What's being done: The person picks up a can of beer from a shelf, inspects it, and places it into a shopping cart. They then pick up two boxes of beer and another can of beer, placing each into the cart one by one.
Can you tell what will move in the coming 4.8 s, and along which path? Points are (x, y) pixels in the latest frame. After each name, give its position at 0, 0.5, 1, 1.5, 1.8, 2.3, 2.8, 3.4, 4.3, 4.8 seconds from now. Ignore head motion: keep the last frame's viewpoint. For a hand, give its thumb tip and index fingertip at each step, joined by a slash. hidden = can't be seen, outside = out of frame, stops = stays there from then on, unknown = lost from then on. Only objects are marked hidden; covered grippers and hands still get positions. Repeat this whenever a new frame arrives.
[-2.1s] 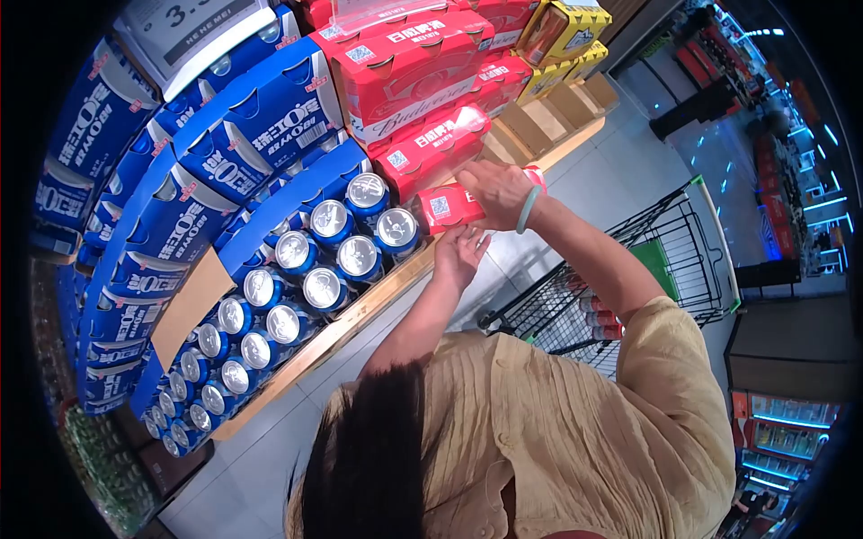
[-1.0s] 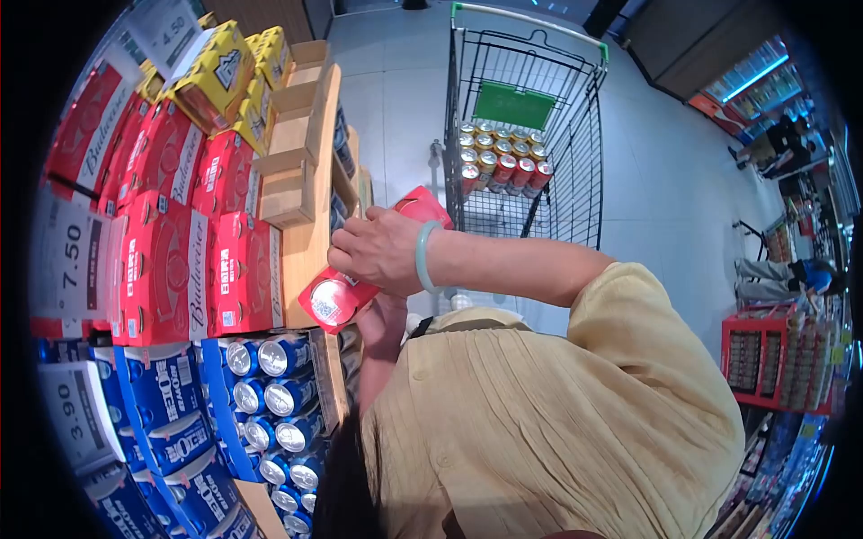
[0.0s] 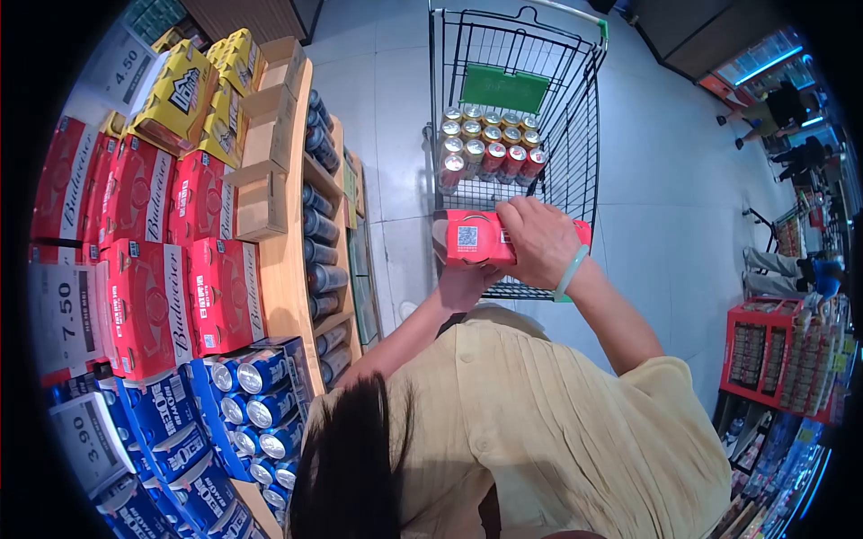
red Budweiser beer box: (512, 240) (529, 222) (516, 193) (505, 182) (501, 181) (499, 184) (497, 177) stops
left hand: (481, 249)/(496, 236) (514, 226)/(515, 218) (505, 193)/(507, 188) (497, 184)/(499, 182) (492, 182)/(495, 181) (489, 181)/(492, 181) (492, 185)/(483, 188) (476, 220)/(487, 214) (328, 352)/(334, 331) (323, 343)/(328, 321)
right hand: (505, 257)/(503, 217) (533, 230)/(527, 192) (517, 195)/(511, 169) (501, 186)/(497, 162) (498, 185)/(491, 160) (495, 187)/(490, 163) (510, 186)/(504, 166) (498, 221)/(497, 209) (310, 309)/(292, 301) (229, 302)/(191, 304)

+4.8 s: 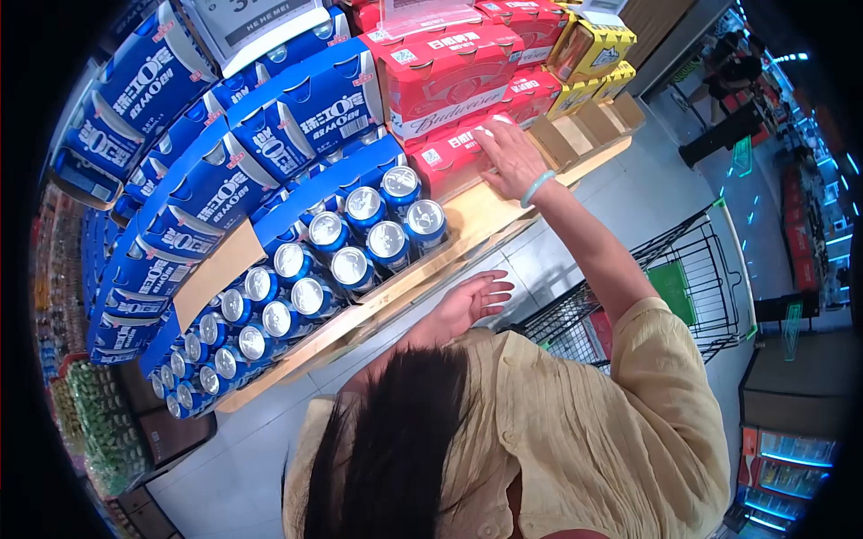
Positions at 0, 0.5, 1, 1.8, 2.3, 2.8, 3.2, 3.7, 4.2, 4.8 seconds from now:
red Budweiser beer box: (458, 152) (460, 150) (465, 158) (476, 170) (479, 180) (475, 175) (469, 171) (463, 174) (474, 180) (480, 192)
left hand: (490, 279)/(505, 275) (491, 263)/(505, 260) (496, 219)/(507, 217) (462, 196)/(475, 192) (464, 200)/(477, 192) (466, 197)/(477, 193) (548, 200)/(549, 206) (545, 181)/(538, 197) (475, 206)/(493, 205) (460, 211)/(491, 219)
right hand: (486, 171)/(478, 132) (478, 165)/(466, 122) (480, 173)/(466, 130) (483, 183)/(468, 146) (485, 187)/(473, 155) (484, 189)/(472, 151) (480, 181)/(470, 145) (482, 181)/(474, 149) (482, 190)/(476, 156) (482, 197)/(490, 167)

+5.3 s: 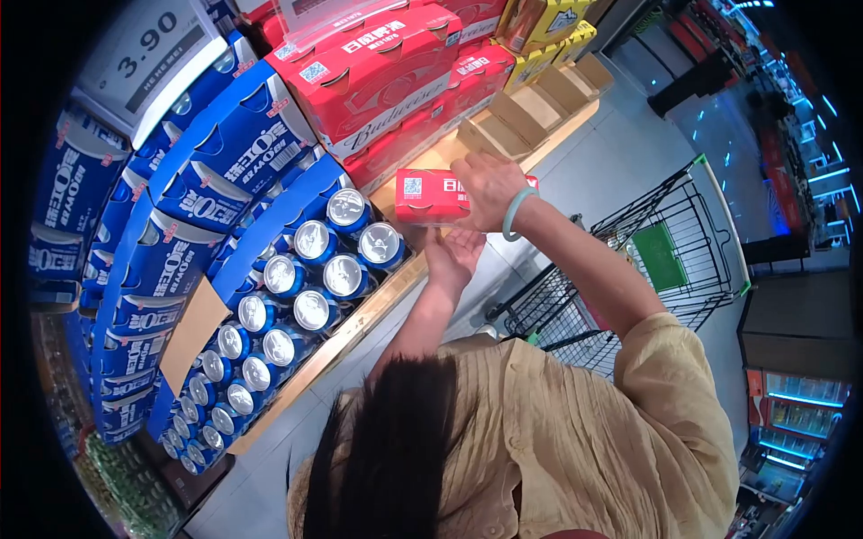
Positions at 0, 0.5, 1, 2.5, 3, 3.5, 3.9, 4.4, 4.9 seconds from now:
red Budweiser beer box: (461, 197) (505, 268) (617, 336) (572, 320) (580, 318) stops
empty brown cardboard tray: (500, 131) (500, 131) (500, 131) (500, 131) (500, 131) (500, 131) (500, 131) (487, 140) (484, 148)
left hand: (434, 222)/(463, 216) (507, 259)/(528, 258) (611, 318)/(619, 330) (575, 299)/(571, 314) (587, 301)/(577, 310) (582, 322)/(588, 332) (480, 309)/(493, 309) (438, 309)/(447, 310) (437, 308)/(444, 309)
right hand: (455, 215)/(464, 179) (551, 296)/(572, 263) (640, 354)/(667, 333) (598, 324)/(610, 305) (601, 335)/(616, 315) (619, 291)/(625, 280) (530, 175)/(541, 151) (500, 167)/(497, 159) (504, 170)/(503, 168)

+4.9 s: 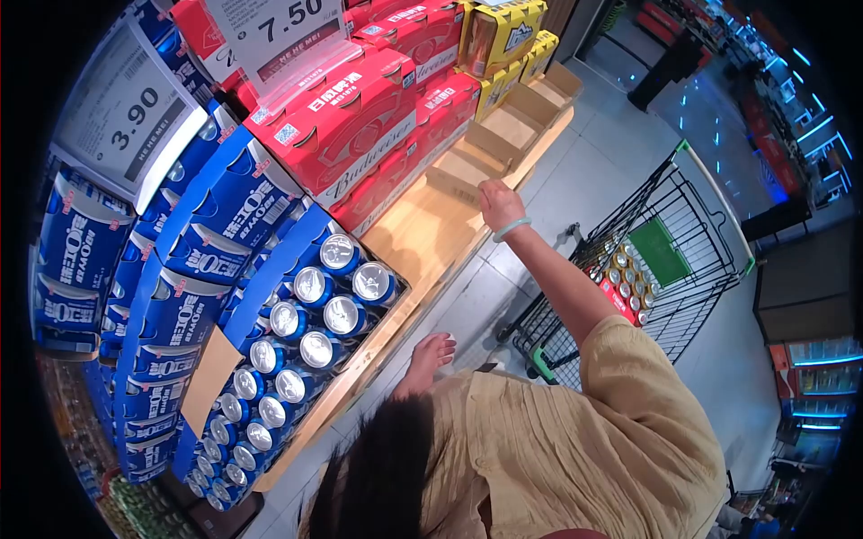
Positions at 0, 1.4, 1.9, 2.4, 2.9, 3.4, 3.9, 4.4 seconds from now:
wire shopping cart with green trim: (630, 276) (630, 276) (678, 392) (630, 409) (594, 410) (626, 434) (613, 466) (595, 470)
left hand: (441, 336)/(449, 336) (514, 349)/(519, 332) (541, 410)/(557, 387) (536, 402)/(549, 386) (515, 425)/(533, 407) (495, 461)/(518, 439) (478, 490)/(492, 462) (460, 503)/(478, 481)
right hand: (484, 193)/(483, 192) (590, 367)/(593, 365) (575, 421)/(586, 409) (572, 419)/(574, 418) (556, 435)/(559, 433) (549, 463)/(551, 459) (528, 489)/(530, 485) (513, 501)/(518, 496)

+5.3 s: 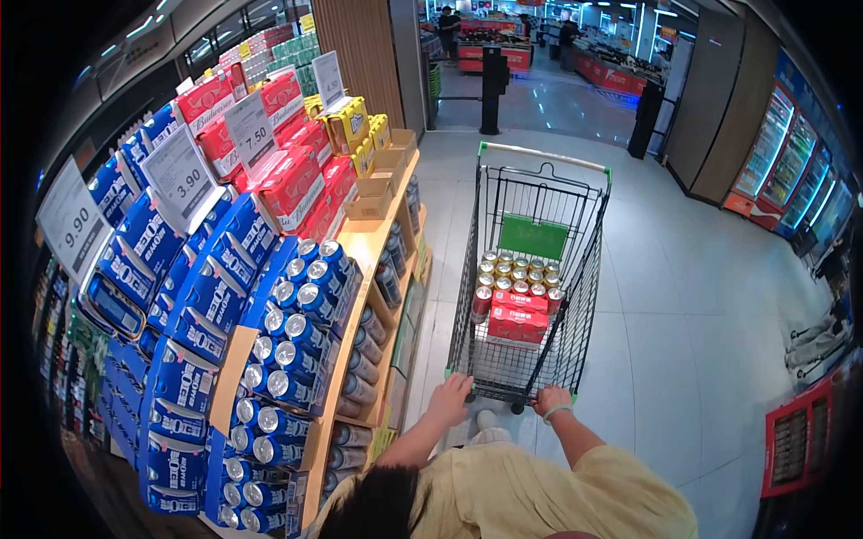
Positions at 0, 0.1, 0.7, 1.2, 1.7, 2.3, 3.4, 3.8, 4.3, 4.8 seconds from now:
blue beer can: (334, 259) (334, 259) (334, 259) (334, 259) (334, 259) (334, 259) (331, 254) (330, 254) (322, 235) (403, 261)
wire shopping cart with green trim: (527, 286) (528, 282) (528, 264) (522, 259) (506, 255) stops
left hand: (465, 409)/(470, 377) (467, 407)/(473, 374) (484, 382)/(481, 348) (485, 371)/(481, 347) (433, 365)/(433, 361) (399, 345)/(404, 343) (358, 292)/(370, 288) (339, 277)/(353, 272) (334, 263)/(354, 263) (376, 267)/(398, 265)
right hand: (532, 401)/(541, 399) (534, 400)/(542, 398) (541, 371)/(548, 369) (543, 367)/(548, 364) (494, 317)/(494, 306) (391, 289)/(388, 282) (337, 267)/(320, 243) (334, 267)/(322, 245) (327, 240)/(315, 216) (403, 270)/(399, 234)

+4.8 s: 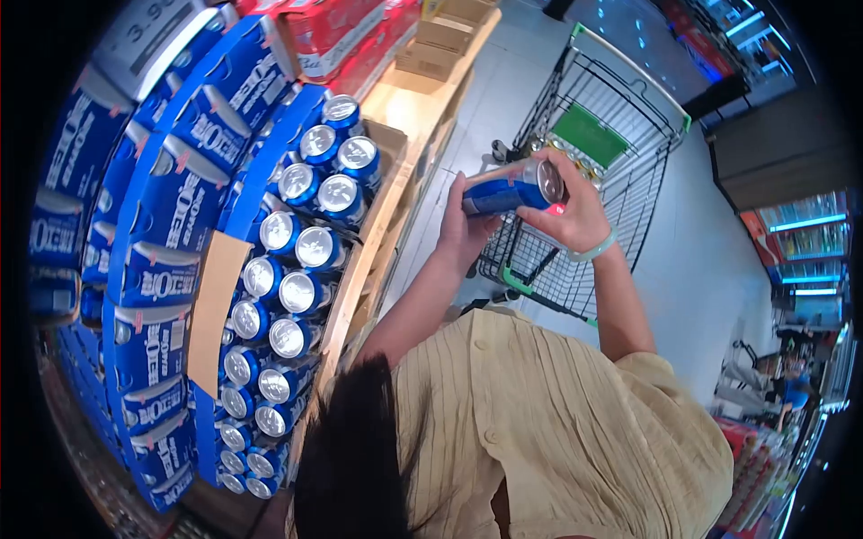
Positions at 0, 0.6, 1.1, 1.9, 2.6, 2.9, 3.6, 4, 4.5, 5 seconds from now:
blue beer can: (512, 189) (588, 254) (540, 205) (523, 196) (529, 200) stops
blue beer can: (343, 115) (343, 115) (343, 115) (343, 115) (343, 115) (343, 115) (339, 115) (346, 112) (383, 53) (587, 125)
left hand: (458, 174)/(490, 179) (556, 235)/(565, 246) (528, 206)/(538, 209) (526, 197)/(517, 199) (549, 211)/(555, 212) (496, 207)/(503, 202) (338, 140)/(324, 108) (340, 135)/(331, 101) (396, 83)/(375, 26) (592, 155)/(589, 107)
right hand: (525, 217)/(535, 159) (598, 264)/(614, 241) (536, 212)/(548, 195) (528, 206)/(531, 189) (545, 189)/(546, 180) (477, 146)/(472, 121) (350, 134)/(331, 94) (349, 131)/(338, 92) (384, 73)/(380, 19) (591, 144)/(606, 99)

